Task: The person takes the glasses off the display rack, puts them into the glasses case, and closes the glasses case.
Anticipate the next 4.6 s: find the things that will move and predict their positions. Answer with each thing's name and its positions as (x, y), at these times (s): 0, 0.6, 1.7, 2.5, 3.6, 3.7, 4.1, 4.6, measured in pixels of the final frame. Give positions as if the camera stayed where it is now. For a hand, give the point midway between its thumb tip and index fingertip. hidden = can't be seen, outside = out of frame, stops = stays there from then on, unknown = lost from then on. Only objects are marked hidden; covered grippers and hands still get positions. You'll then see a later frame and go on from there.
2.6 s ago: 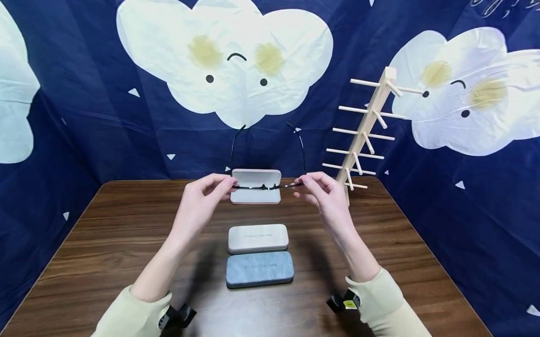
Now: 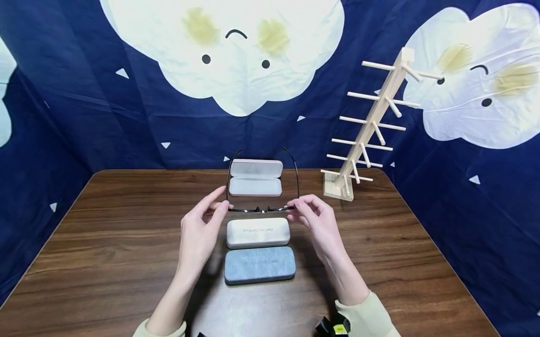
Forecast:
left hand: (217, 195) (218, 195) (228, 200) (230, 202) (231, 205) stops

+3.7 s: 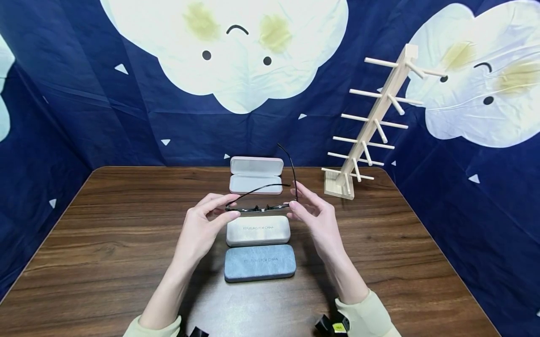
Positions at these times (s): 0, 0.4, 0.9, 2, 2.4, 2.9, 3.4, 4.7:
right hand: (286, 193) (286, 192) (285, 193) (282, 196) (281, 198) (281, 199) stops

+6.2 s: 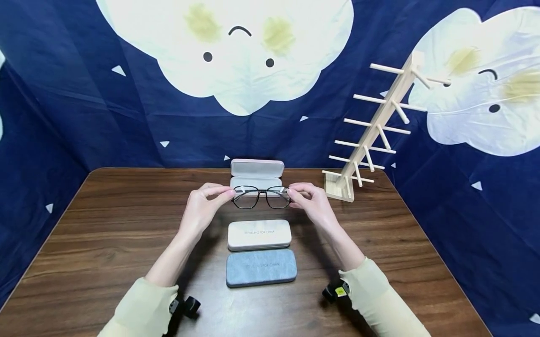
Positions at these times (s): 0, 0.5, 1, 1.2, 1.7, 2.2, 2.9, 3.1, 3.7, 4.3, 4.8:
black-framed glasses: (262, 197) (259, 186) (259, 182) (259, 181) (258, 180) (258, 182) (257, 185) stops
left hand: (226, 191) (226, 180) (227, 178) (228, 177) (228, 176) (229, 177) (228, 181) (229, 181) (228, 180) (227, 180) (224, 169)
right hand: (281, 192) (277, 182) (274, 179) (274, 178) (272, 179) (271, 180) (271, 183) (271, 183) (271, 183) (272, 180) (274, 171)

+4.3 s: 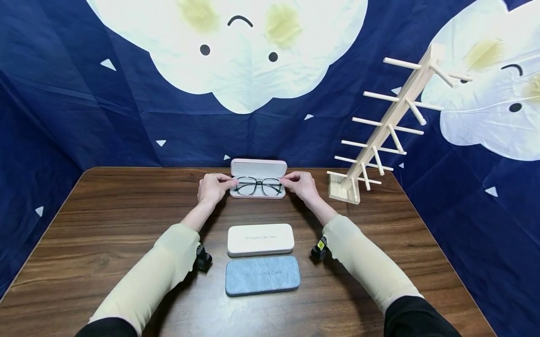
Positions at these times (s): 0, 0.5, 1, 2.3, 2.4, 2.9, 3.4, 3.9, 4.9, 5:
left hand: (227, 181) (224, 169) (227, 166) (229, 170) (229, 170) (229, 173) (229, 175) (229, 178) (227, 182) (226, 182)
right hand: (274, 181) (276, 172) (277, 168) (272, 172) (272, 172) (271, 174) (273, 177) (271, 181) (271, 187) (272, 187)

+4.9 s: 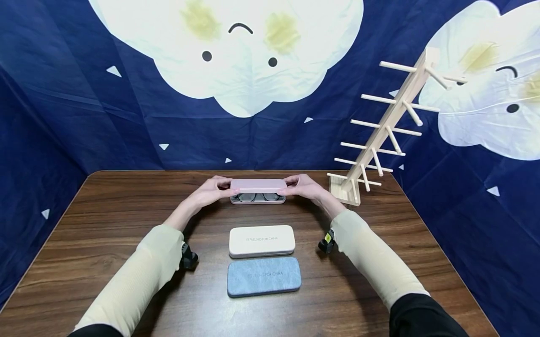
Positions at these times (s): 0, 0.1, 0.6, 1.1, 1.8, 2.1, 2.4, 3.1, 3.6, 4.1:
pink glasses case: (258, 191) (258, 191) (258, 191) (258, 192) (258, 192) (258, 192) (258, 193) (257, 194) (259, 198) (258, 202)
left hand: (228, 184) (228, 185) (228, 185) (229, 188) (229, 191) (229, 191) (229, 192) (228, 194) (228, 198) (227, 202)
right hand: (272, 189) (273, 189) (272, 189) (271, 193) (270, 196) (271, 196) (271, 196) (272, 196) (272, 201) (273, 204)

